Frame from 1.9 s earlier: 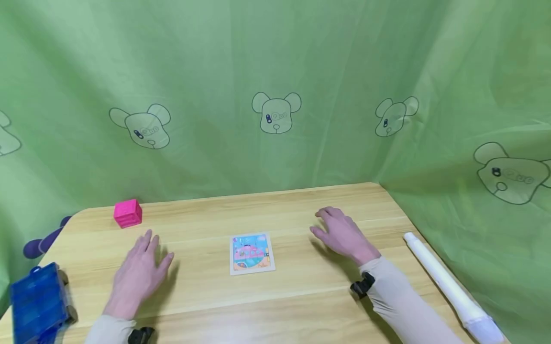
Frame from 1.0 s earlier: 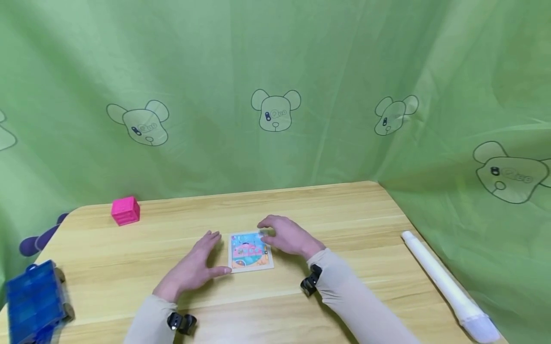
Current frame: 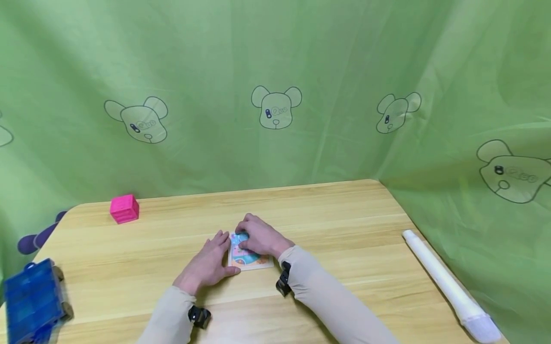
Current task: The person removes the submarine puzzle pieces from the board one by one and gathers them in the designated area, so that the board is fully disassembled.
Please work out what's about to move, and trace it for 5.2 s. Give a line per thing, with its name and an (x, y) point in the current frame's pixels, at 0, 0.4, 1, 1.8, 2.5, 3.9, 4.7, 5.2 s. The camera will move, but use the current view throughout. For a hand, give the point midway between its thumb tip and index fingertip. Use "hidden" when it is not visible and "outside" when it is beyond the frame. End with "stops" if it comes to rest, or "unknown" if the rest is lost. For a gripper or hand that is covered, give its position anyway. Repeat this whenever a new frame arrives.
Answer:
light blue corner puzzle piece: (237, 239) (237, 238) (238, 236) (243, 232) (244, 232) (317, 236) (307, 227) (305, 227)
right hand: (251, 236) (251, 237) (251, 234) (258, 225) (260, 225) (330, 230) (321, 222) (320, 222)

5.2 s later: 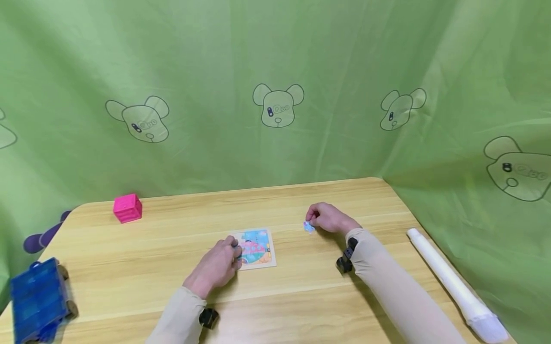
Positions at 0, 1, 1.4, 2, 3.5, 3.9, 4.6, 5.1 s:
light blue edge puzzle piece: (251, 236) (251, 236) (249, 236) (248, 234) (249, 233) (250, 232) (278, 228) (316, 224)
right hand: (323, 221) (271, 229) (259, 236) (258, 237) (261, 232) (263, 228) (289, 223) (327, 220)

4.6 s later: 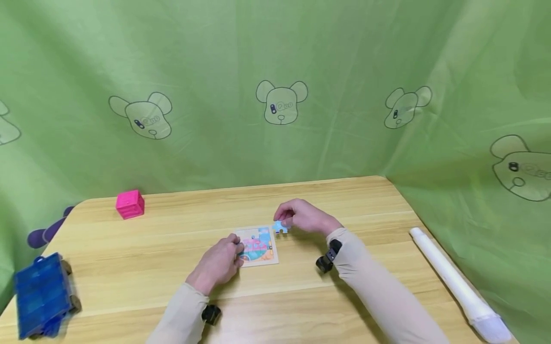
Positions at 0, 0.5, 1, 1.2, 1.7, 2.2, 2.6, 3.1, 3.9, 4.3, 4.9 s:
light blue edge puzzle piece: (281, 226) (318, 222) (331, 222) stops
right hand: (292, 222) (330, 218) (344, 218) (344, 218) (344, 216) (319, 208) (291, 223) (276, 232) (277, 235) (276, 230) (275, 227)

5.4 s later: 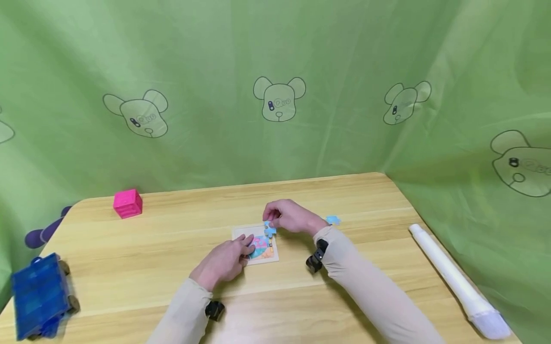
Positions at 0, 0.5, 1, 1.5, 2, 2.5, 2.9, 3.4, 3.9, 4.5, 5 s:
light blue corner puzzle piece: (270, 229) (306, 222) (342, 220) (359, 221) stops
left hand: (264, 252) (263, 253) (263, 254) (262, 254) (263, 254) (263, 254) (264, 255) (264, 253) (262, 253) (255, 270) (256, 273)
right hand: (281, 222) (317, 215) (355, 213) (370, 215) (368, 216) (367, 216) (365, 210) (315, 217) (271, 240) (269, 242) (260, 242)

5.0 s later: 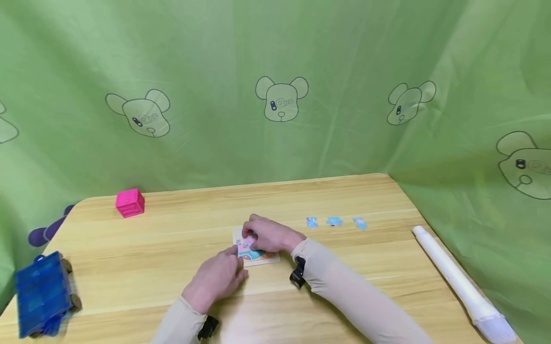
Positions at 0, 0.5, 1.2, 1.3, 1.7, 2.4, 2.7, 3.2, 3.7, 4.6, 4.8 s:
pink and pale blue puzzle piece: (243, 243) (243, 243) (243, 243) (243, 242) (243, 242) (245, 243) (249, 239) (265, 237) (291, 237) (317, 243) (316, 244)
right hand: (262, 242) (261, 242) (259, 237) (260, 238) (262, 238) (263, 237) (267, 233) (282, 231) (307, 232) (334, 239) (334, 239)

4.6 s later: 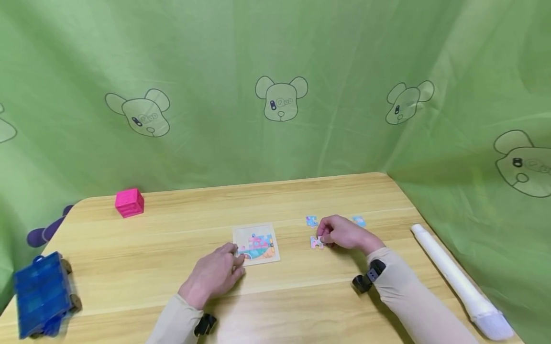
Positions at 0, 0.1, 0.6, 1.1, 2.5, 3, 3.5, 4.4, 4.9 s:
right hand: (334, 238) (334, 238) (332, 236) (303, 229) (268, 239) stops

